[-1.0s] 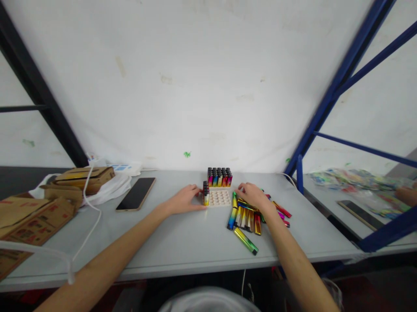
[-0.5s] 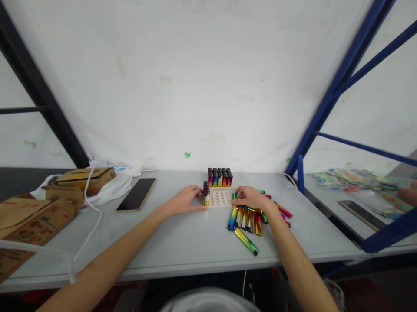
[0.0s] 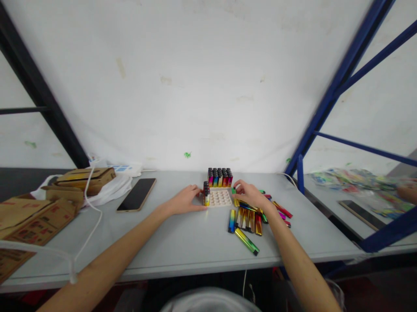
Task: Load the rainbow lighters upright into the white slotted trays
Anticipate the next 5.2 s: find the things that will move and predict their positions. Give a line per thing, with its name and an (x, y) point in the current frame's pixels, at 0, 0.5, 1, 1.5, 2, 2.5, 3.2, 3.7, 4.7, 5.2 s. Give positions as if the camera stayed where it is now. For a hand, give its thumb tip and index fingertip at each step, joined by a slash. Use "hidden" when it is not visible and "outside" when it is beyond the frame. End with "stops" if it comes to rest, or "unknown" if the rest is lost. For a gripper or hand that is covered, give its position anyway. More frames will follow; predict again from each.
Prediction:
green-gold lighter: (235, 197) (233, 186) (231, 192) (226, 190) (227, 193) (231, 188) (235, 187) (233, 188) (227, 185) (218, 190)
right hand: (233, 196)/(233, 189) (232, 186)/(231, 176) (226, 190)/(227, 192) (224, 192)/(224, 187) (225, 196)/(223, 190) (224, 188)/(226, 189) (227, 183)/(234, 194) (226, 187)/(233, 194) (223, 186)/(226, 191) (217, 191)/(220, 195)

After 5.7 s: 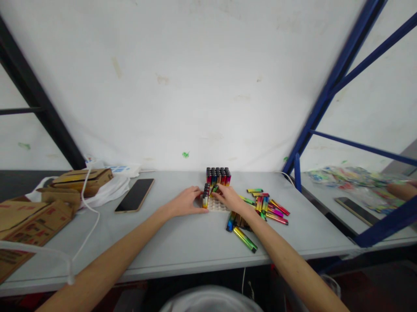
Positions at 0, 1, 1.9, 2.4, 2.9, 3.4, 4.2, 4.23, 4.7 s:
white slotted tray: (216, 204) (208, 195) (211, 200) (218, 206) stops
green-gold lighter: (214, 190) (201, 184) (206, 187) (213, 192) (213, 190) (213, 190) (213, 190) (213, 190) hidden
blue-gold lighter: (231, 223) (230, 220) (228, 191) (232, 189) (229, 192) (225, 189) (215, 193) stops
left hand: (208, 212)/(203, 201) (200, 204)/(193, 195) (203, 207)/(196, 199) (208, 215)/(202, 203) stops
right hand: (212, 193)/(215, 196) (229, 224)/(224, 215) (223, 187)/(222, 188) (227, 181)/(232, 193) (224, 182)/(229, 196) (223, 179)/(223, 195) (214, 192)/(216, 192) (214, 193)/(215, 192) (213, 193)/(212, 191)

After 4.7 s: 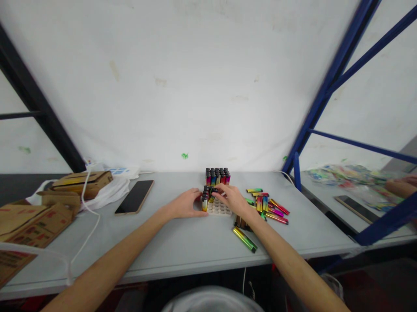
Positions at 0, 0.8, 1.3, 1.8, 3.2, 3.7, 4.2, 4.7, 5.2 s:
green-yellow lighter: (254, 191) (254, 191) (254, 191) (254, 191) (244, 188) (243, 178) (237, 179) (232, 190) (230, 190)
right hand: (212, 194)/(212, 192) (211, 196)/(211, 194) (210, 195)/(216, 197) (211, 197)/(215, 198) (247, 190)/(244, 188) (241, 174)/(244, 179) (234, 175)/(233, 182) (228, 181)/(235, 194) (228, 181)/(233, 194)

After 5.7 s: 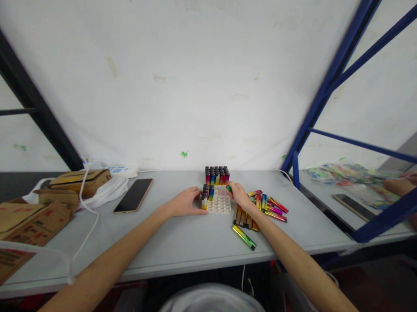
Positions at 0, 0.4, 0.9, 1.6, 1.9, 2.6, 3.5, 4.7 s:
green-yellow lighter: (229, 189) (225, 188) (215, 197) (212, 196) stops
red-gold lighter: (255, 193) (255, 193) (255, 193) (255, 193) (255, 193) (255, 193) (246, 176) (233, 186)
right hand: (227, 180)/(231, 194) (221, 183)/(220, 191) (214, 192)/(216, 194) (211, 197)/(211, 197) (208, 200)/(218, 203) (249, 193)/(253, 187) (242, 174)/(240, 174) (229, 176)/(235, 190)

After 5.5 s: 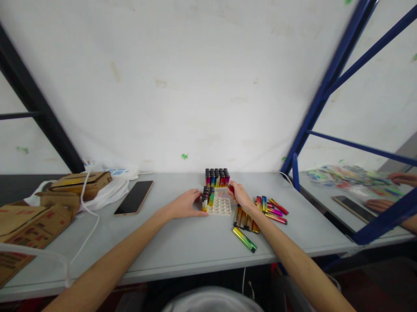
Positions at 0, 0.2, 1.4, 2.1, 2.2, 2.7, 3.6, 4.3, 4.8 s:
red-gold lighter: (231, 189) (230, 189) (213, 199) stops
green-gold lighter: (247, 202) (247, 202) (247, 202) (247, 202) (247, 202) (247, 202) (240, 186) (243, 178) (236, 189)
right hand: (228, 181)/(234, 194) (228, 182)/(234, 194) (213, 197)/(217, 203) (209, 203)/(217, 206) (210, 204)/(218, 207) (252, 189)/(254, 191) (243, 184)/(247, 185) (244, 174)/(244, 176) (236, 177)/(242, 193)

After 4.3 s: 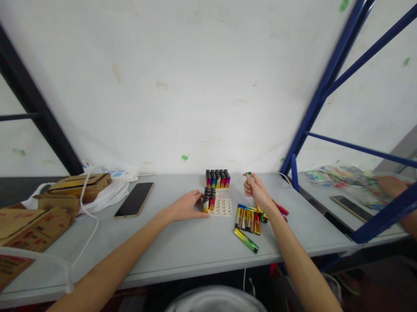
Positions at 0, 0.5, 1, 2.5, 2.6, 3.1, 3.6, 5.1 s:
green-gold lighter: (248, 178) (240, 188) (243, 189) (227, 207) (223, 201) (213, 206) hidden (209, 204)
pink-gold lighter: (259, 204) (259, 204) (259, 204) (259, 204) (259, 204) (259, 204) (259, 204) (246, 176)
right hand: (245, 175)/(245, 177) (236, 178)/(242, 193) (240, 183)/(242, 194) (223, 204)/(226, 206) (220, 200)/(221, 199) (212, 205)/(212, 204) unknown

